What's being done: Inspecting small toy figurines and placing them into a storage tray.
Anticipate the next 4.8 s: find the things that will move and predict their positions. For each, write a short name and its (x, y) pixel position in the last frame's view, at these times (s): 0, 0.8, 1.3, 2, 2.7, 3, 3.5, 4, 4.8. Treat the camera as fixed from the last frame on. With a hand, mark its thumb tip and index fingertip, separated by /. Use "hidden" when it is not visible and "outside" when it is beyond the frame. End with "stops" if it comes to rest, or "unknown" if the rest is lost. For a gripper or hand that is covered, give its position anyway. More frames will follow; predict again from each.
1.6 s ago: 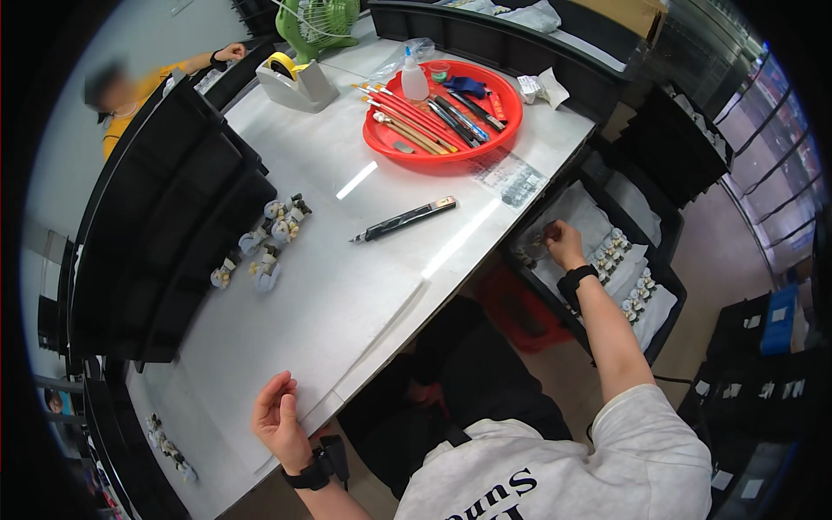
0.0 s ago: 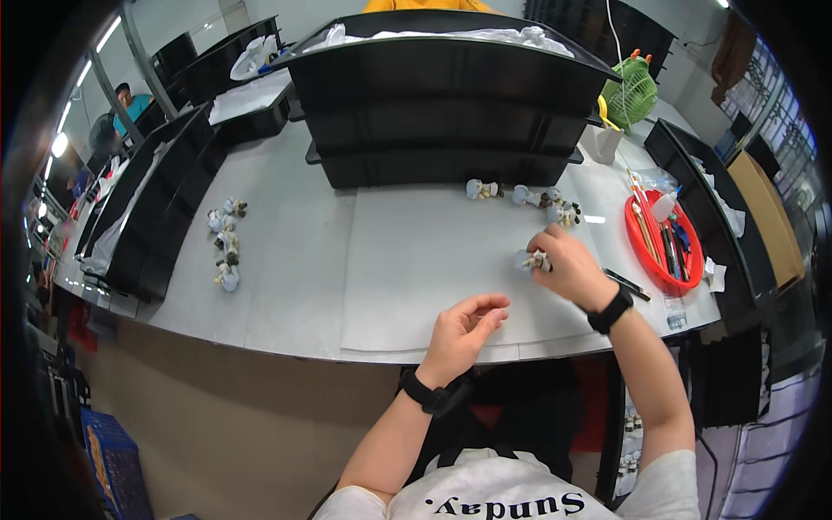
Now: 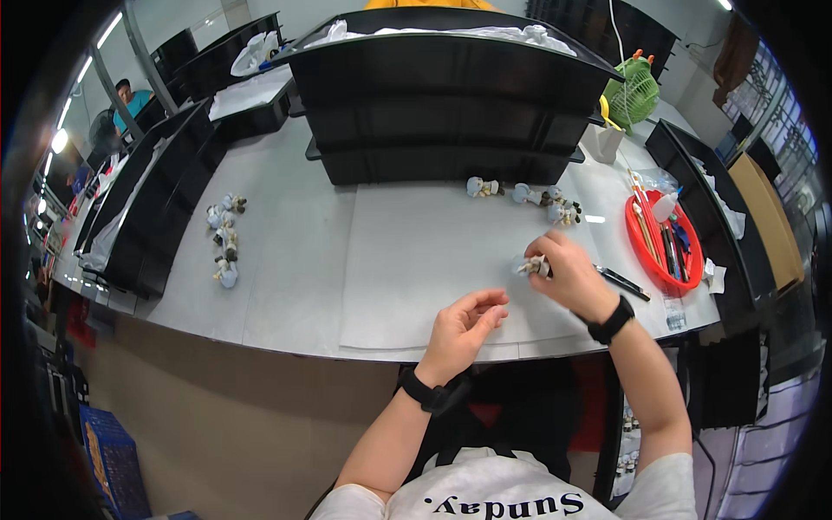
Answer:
blue-haired toy figurine: (533, 266) (501, 302) (506, 299) (504, 302) (500, 316) (500, 320) (685, 350) (639, 365) (638, 368)
left hand: (499, 313)/(505, 294) (483, 298)/(491, 275) (480, 296)/(488, 280) (489, 301)/(494, 282) (485, 310)/(494, 285) (478, 318)/(487, 294) (471, 311)/(473, 290) (469, 309)/(471, 292) (488, 318)/(494, 301)
right hand: (538, 273)/(535, 257) (518, 323)/(510, 303) (519, 325)/(518, 304) (512, 334)/(524, 319) (528, 316)/(518, 306) (516, 330)/(509, 309) (675, 360)/(682, 355) (633, 369)/(638, 365) (635, 374)/(639, 367)

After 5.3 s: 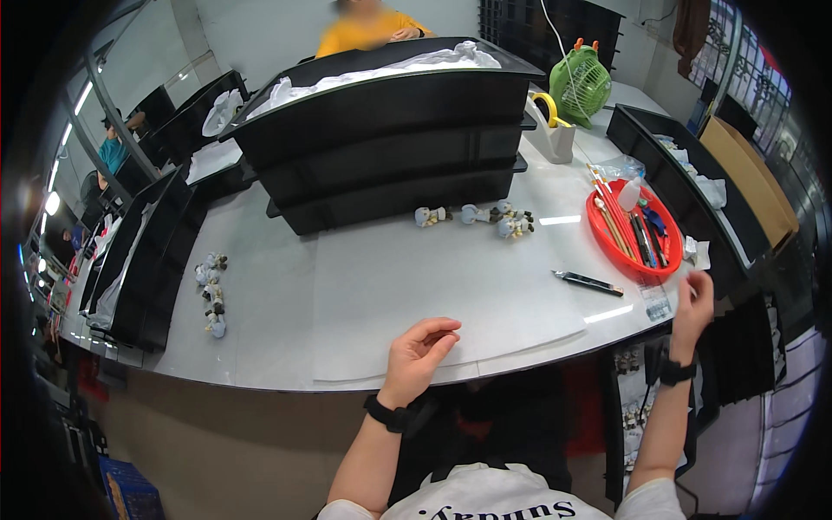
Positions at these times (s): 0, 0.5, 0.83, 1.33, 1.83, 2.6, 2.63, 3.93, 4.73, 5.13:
blue-haired toy figurine: (430, 216) (430, 216) (430, 216) (446, 265) (465, 327) (456, 328) (455, 328) (460, 328) (451, 332) (452, 339)
blue-haired toy figurine: (515, 227) (511, 225) (516, 259) stops
blue-haired toy figurine: (508, 212) (502, 214) (492, 260) stops
blue-haired toy figurine: (476, 214) (476, 214) (451, 232) (469, 260) stops
left hand: (453, 339)/(457, 323) (459, 339)/(464, 327) (460, 338)/(467, 328) (461, 339)/(469, 327) (442, 325)/(455, 307) (430, 319)/(440, 307) (430, 319)/(439, 307) (434, 322)/(445, 308) (428, 328)/(435, 309) (425, 336)/(431, 316)
right hand: (680, 282)/(685, 274) (500, 244)/(497, 205) (463, 249)/(453, 224) (449, 257)/(444, 236) (455, 320)/(460, 307) (475, 335)/(468, 308) (474, 336)/(468, 308) (458, 360)/(469, 311) (473, 331)/(461, 316) (476, 355)/(470, 321)

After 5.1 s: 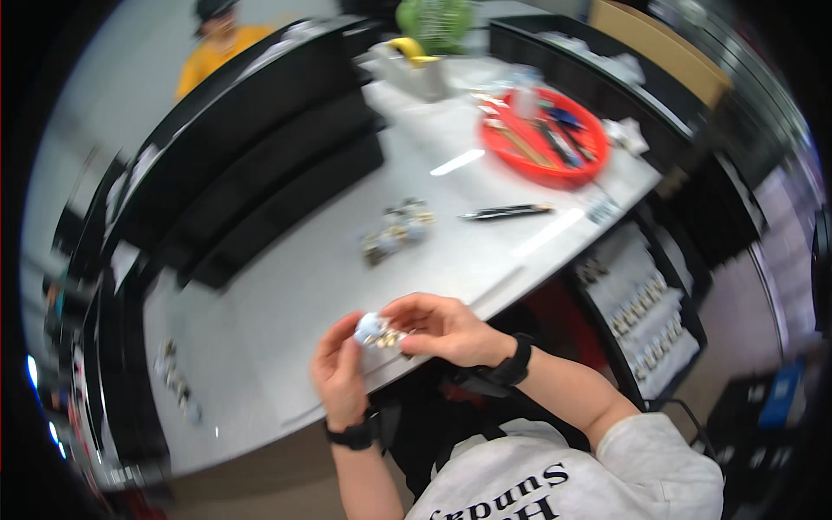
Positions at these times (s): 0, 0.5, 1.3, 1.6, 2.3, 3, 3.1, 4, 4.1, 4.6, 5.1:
blue-haired toy figurine: (380, 333) (632, 237) (615, 256) hidden hidden hidden hidden hidden hidden hidden hidden
blue-haired toy figurine: (416, 222) (416, 222) (416, 222) (416, 222) (440, 227) (379, 314) stops
left hand: (353, 341)/(350, 318) (345, 340)/(342, 323) (354, 338)/(349, 323) (369, 333)/(367, 318) (376, 332)/(378, 316) (360, 322)/(361, 300) stops
right hand: (405, 345)/(384, 311) (634, 248)/(637, 235) (615, 257)/(616, 251) (628, 188)/(632, 175) (461, 226)/(450, 213) (394, 338)/(396, 327) (393, 339)/(395, 327) (399, 329)/(398, 308) (399, 332)/(400, 308) (403, 337)/(399, 309) (404, 333)/(397, 302)

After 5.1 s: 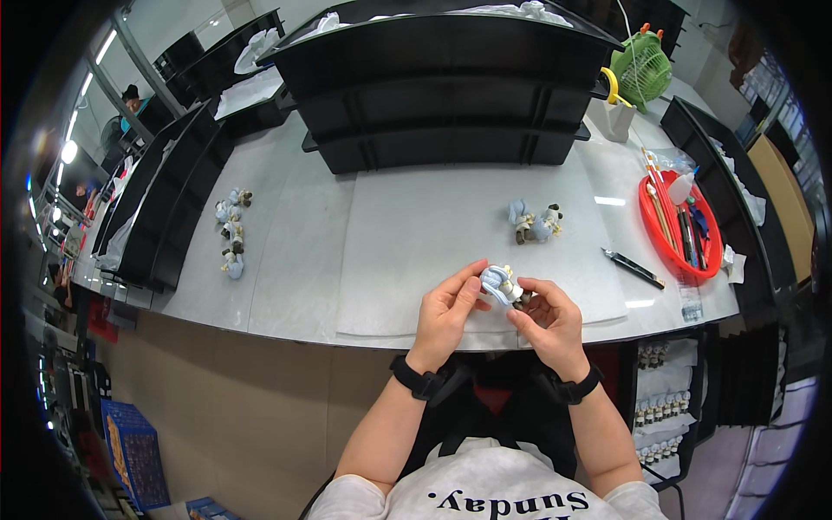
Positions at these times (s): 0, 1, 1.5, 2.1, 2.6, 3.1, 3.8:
blue-haired toy figurine: (503, 286) (687, 342) (670, 353) hidden hidden hidden hidden
blue-haired toy figurine: (546, 225) (546, 225) (546, 225) (546, 225) (549, 225) (520, 284) (501, 288)
left hand: (479, 283)/(485, 262) (454, 295)/(458, 272) (449, 293)/(454, 273) (486, 301)/(493, 284) (495, 301)/(502, 289) (495, 291)/(502, 273) (481, 284)/(491, 263)
right hand: (512, 315)/(520, 285) (688, 354)/(682, 330) (670, 358)/(674, 356) (718, 337)/(725, 331) (571, 229)/(541, 205) (528, 309)/(523, 284) (513, 309)/(518, 279)

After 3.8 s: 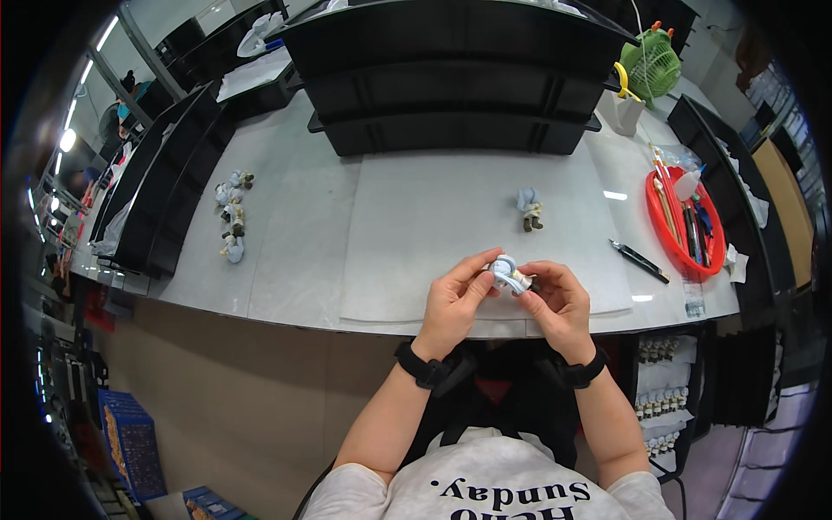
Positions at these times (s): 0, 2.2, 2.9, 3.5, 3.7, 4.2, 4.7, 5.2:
blue-haired toy figurine: (510, 276) (684, 349) (676, 348) hidden hidden hidden hidden hidden
blue-haired toy figurine: (529, 208) (529, 208) (529, 208) (529, 208) (529, 208) (529, 208) (522, 236) (507, 281)
left hand: (490, 271)/(500, 250) (482, 305)/(491, 284) (481, 305)/(485, 284) (485, 309)/(494, 286) (502, 307)/(510, 289) (502, 292)/(511, 282) (496, 278)/(503, 261) (488, 267)/(499, 256)
right hand: (521, 297)/(527, 267) (680, 353)/(691, 346) (671, 353)/(680, 343) (671, 352)/(681, 345) (698, 351)/(710, 345) (557, 239)/(561, 211) (538, 250)/(539, 233) (515, 303)/(525, 266)

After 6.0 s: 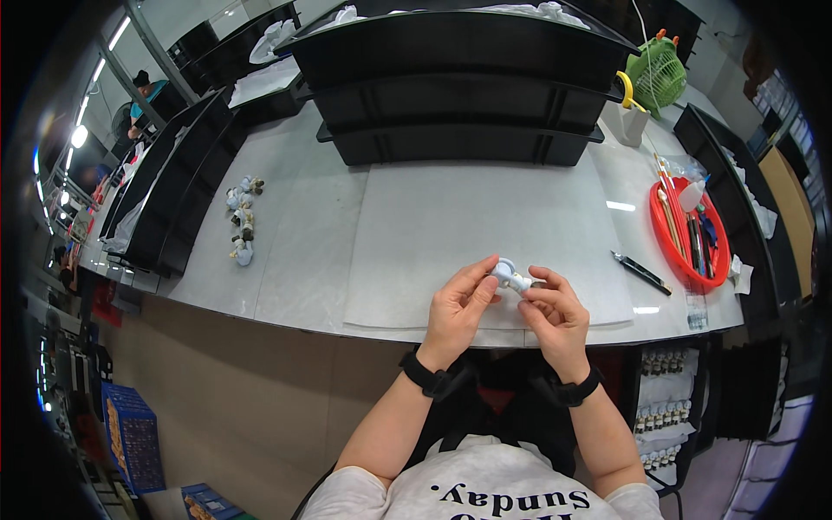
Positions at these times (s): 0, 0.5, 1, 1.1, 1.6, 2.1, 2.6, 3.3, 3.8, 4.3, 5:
blue-haired toy figurine: (512, 277) (510, 286) (494, 291) (500, 297) (689, 339) (693, 360) (689, 362) (690, 356) hidden hidden hidden
left hand: (493, 281)/(495, 256) (491, 286)/(485, 249) (490, 302)/(484, 252) (489, 303)/(489, 257) (472, 300)/(478, 275) (473, 306)/(484, 285) (474, 307)/(482, 288) (480, 309)/(486, 291) (479, 309)/(488, 292) (484, 308)/(490, 292) (486, 307)/(494, 291)
right hand: (522, 307)/(526, 289) (521, 310)/(538, 291) (527, 298)/(523, 288) (521, 307)/(516, 293) (678, 350)/(689, 338) (690, 368)/(695, 362) (683, 368)/(688, 363) (685, 366)/(691, 355) (681, 372)/(690, 353) (682, 371)/(691, 352) (659, 372)/(659, 361)

